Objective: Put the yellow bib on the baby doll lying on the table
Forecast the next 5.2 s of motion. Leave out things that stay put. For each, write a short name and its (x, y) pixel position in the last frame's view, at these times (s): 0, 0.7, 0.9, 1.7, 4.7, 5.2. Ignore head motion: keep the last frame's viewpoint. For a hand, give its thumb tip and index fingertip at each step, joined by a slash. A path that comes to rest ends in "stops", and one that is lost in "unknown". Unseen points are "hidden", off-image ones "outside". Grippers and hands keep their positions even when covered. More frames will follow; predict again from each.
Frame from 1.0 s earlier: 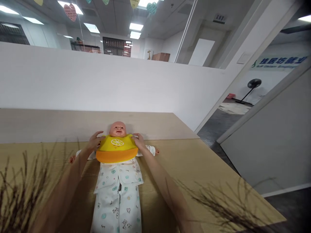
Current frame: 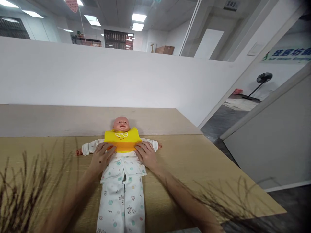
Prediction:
right hand: (135, 151)/(131, 148) (139, 144)/(138, 140) (136, 134)/(139, 130) (133, 134)/(132, 128) stops

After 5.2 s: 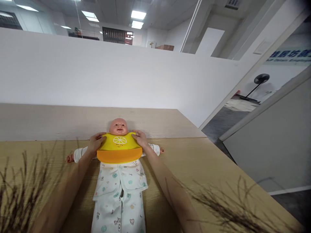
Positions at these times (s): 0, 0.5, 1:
left hand: (110, 136)/(106, 135) (107, 135)/(106, 133) (100, 128)/(99, 127)

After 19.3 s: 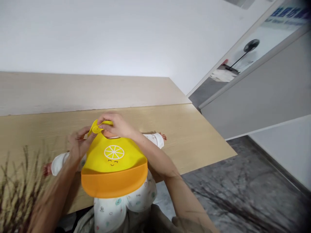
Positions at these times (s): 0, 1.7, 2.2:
yellow bib with orange pocket: (115, 163) (197, 125) (192, 121)
right hand: (98, 126)/(98, 127) (217, 116)/(215, 120) (211, 137)/(222, 136)

